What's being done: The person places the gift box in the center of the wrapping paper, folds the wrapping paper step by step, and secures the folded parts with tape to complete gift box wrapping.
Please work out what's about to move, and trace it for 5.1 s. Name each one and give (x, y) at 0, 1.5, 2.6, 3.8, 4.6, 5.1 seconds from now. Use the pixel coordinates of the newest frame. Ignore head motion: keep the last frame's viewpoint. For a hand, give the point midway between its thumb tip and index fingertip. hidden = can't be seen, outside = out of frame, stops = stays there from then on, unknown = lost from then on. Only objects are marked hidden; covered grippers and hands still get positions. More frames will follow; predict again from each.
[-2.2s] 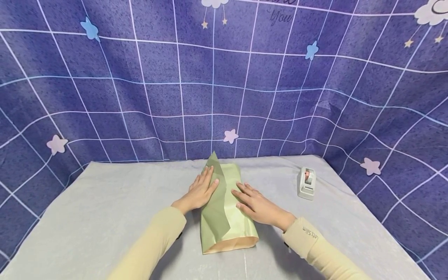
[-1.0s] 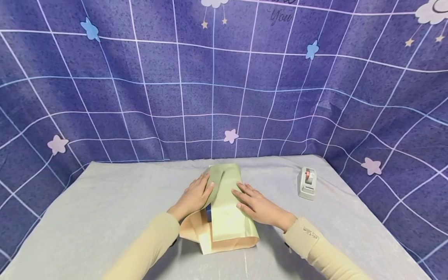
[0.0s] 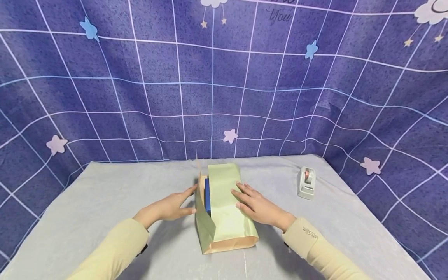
left hand: (192, 197) (211, 175) (215, 168) (206, 183) (219, 193) (220, 193)

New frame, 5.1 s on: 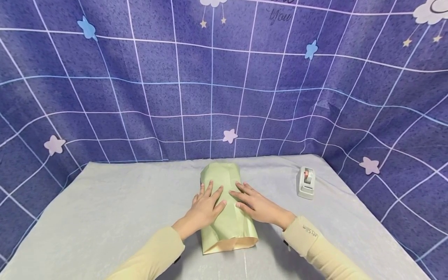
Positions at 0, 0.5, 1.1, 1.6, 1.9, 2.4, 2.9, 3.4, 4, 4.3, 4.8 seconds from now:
left hand: (219, 193) (205, 185) (207, 182) (201, 177) (203, 175) (205, 171) (205, 182) (207, 189) (209, 192) (213, 208) (215, 224)

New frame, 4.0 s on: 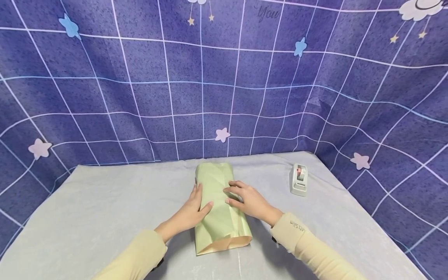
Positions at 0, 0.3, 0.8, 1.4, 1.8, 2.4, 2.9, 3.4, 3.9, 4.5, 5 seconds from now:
left hand: (201, 192) (205, 208) (207, 224) (201, 227) (199, 226) (208, 219) (202, 196) stops

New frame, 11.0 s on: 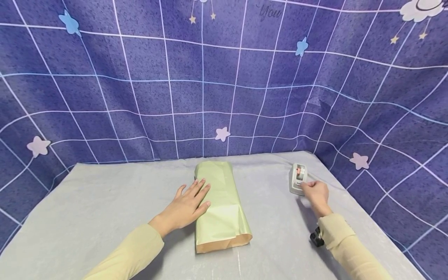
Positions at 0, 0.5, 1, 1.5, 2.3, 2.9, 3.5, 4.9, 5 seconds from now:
small piece of clear tape: (301, 184) (272, 178) (239, 186) (227, 190) (226, 191) (225, 191) (225, 189) hidden hidden
right hand: (299, 187) (269, 178) (235, 186) (224, 190) (222, 189) (222, 190) (222, 189) (226, 199) (226, 199)

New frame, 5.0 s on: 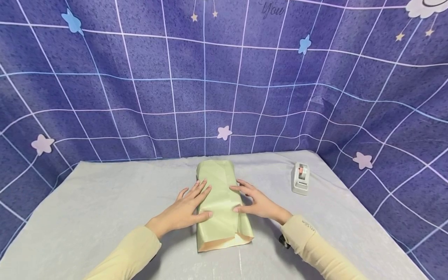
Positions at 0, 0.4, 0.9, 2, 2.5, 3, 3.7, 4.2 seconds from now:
light green wrapping paper around a gift box: (222, 206) (221, 206) (221, 206) (219, 198) stops

